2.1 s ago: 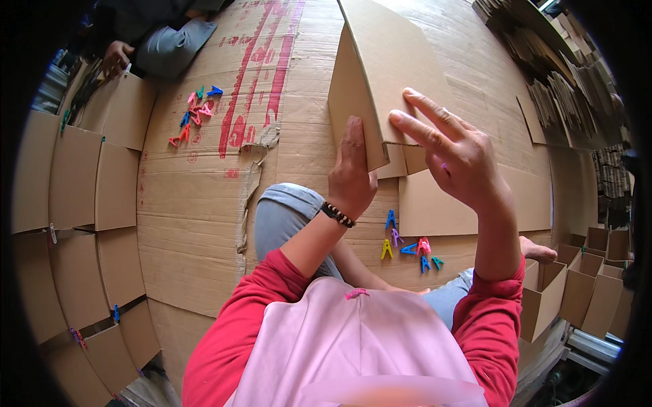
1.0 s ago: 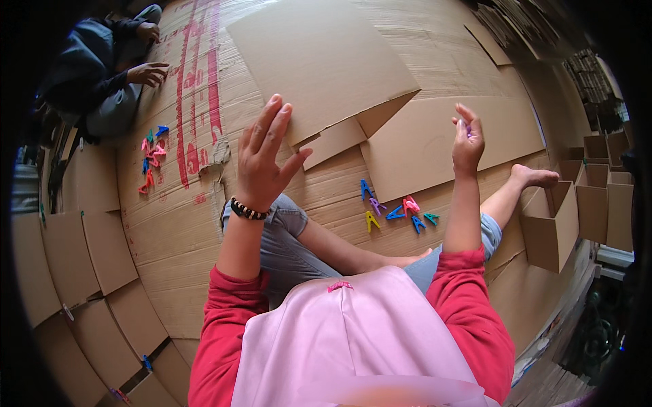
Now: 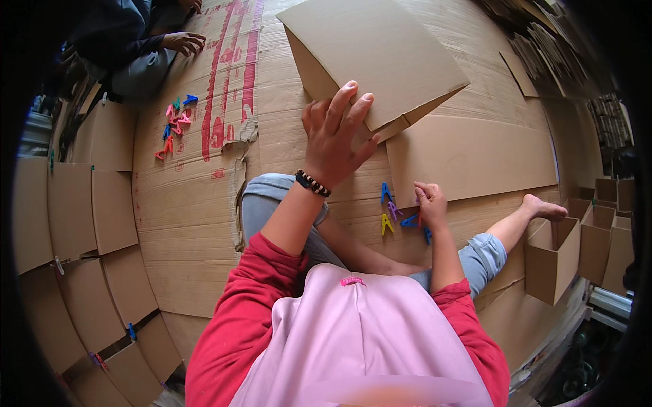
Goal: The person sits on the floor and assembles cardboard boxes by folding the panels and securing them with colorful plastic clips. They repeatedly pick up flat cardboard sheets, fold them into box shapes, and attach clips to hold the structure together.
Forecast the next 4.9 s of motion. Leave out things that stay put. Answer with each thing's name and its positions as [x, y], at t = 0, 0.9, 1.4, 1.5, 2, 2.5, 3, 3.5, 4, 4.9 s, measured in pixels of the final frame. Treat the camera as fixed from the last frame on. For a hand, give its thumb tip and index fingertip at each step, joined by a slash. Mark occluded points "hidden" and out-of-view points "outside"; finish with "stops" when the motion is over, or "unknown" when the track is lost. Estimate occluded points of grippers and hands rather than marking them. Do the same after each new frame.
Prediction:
folded cardboard box: [369, 63] [364, 60] [362, 61] [364, 63] [362, 100] [365, 107] [337, 107] [338, 112] [317, 126] [443, 298]
purple plastic clip: hidden [398, 141] [384, 119] [384, 117] [398, 187] [411, 202] [410, 198] [405, 198] [427, 228] [465, 291]
blue plastic clip: [386, 193] [386, 193] [386, 193] [386, 193] [444, 171] [522, 141] [303, 32] [323, 41] [429, 85] [510, 365]
left hand: [370, 138]/[367, 98] [377, 135]/[380, 99] [376, 131]/[380, 97] [375, 130]/[380, 97] [374, 185]/[385, 151] [322, 46]/[317, 53] [339, 54]/[326, 53] [348, 59]/[308, 50] [252, 55]/[278, 49] [274, 156]/[346, 140]
right hand: [417, 188]/[418, 183] [404, 150]/[408, 149] [391, 128]/[396, 131] [391, 126]/[395, 129] [376, 206]/[380, 191] [526, 152]/[532, 131] [295, 17]/[295, 19] [305, 31]/[316, 34] [454, 55]/[431, 51] [556, 275]/[555, 217]

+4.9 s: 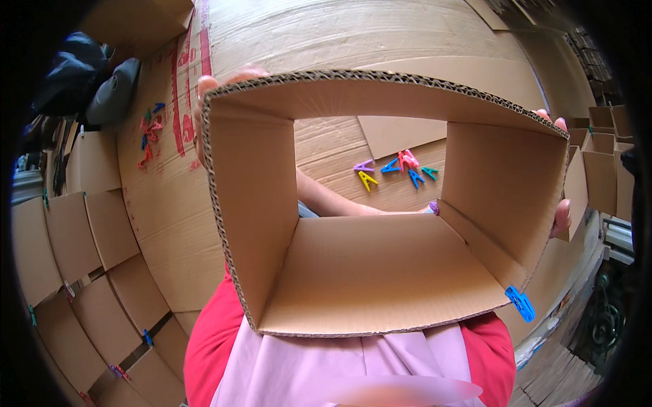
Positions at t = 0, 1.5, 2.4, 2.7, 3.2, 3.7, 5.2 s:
folded cardboard box: [377, 203] [555, 162] [596, 208] [590, 203] stops
purple plastic clip: [434, 208] [517, 193] hidden hidden hidden hidden hidden
blue plastic clip: [521, 303] [539, 287] [564, 202] [564, 193] stops
long creased cardboard sheet: [428, 127] [428, 127] [428, 127] [428, 127] [428, 127] [479, 69] [291, 35]
left hand: [184, 111]/[253, 79] [212, 89]/[226, 56] [330, 110]/[350, 78] [323, 95]/[337, 79] [369, 157]/[353, 133] [377, 96]/[374, 94] [322, 80]/[318, 78]
right hand: [560, 187]/[540, 120] [613, 215]/[617, 204] [588, 206]/[594, 207] [583, 195]/[581, 193] [431, 134]/[444, 123] [475, 113]/[483, 113] [445, 92]/[452, 87]

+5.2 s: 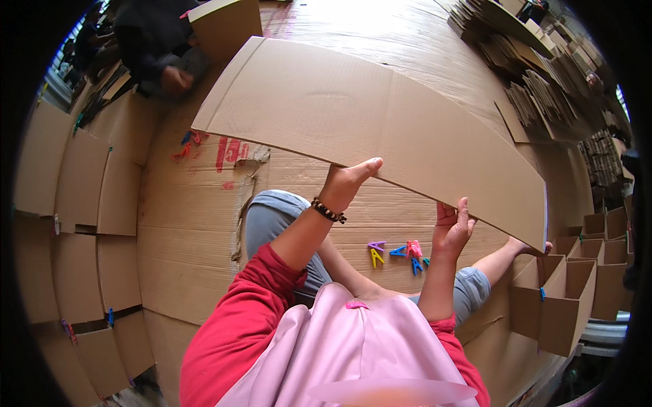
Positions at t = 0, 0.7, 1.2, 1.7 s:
long creased cardboard sheet: [385, 127] [412, 131] [425, 143] [425, 167]
left hand: [379, 165]/[375, 161] [369, 167]/[365, 164] [353, 160]/[351, 155] [354, 170]/[352, 164]
right hand: [465, 200]/[471, 196] [468, 191]/[485, 184] [521, 228]/[531, 216] [515, 238]/[522, 237]

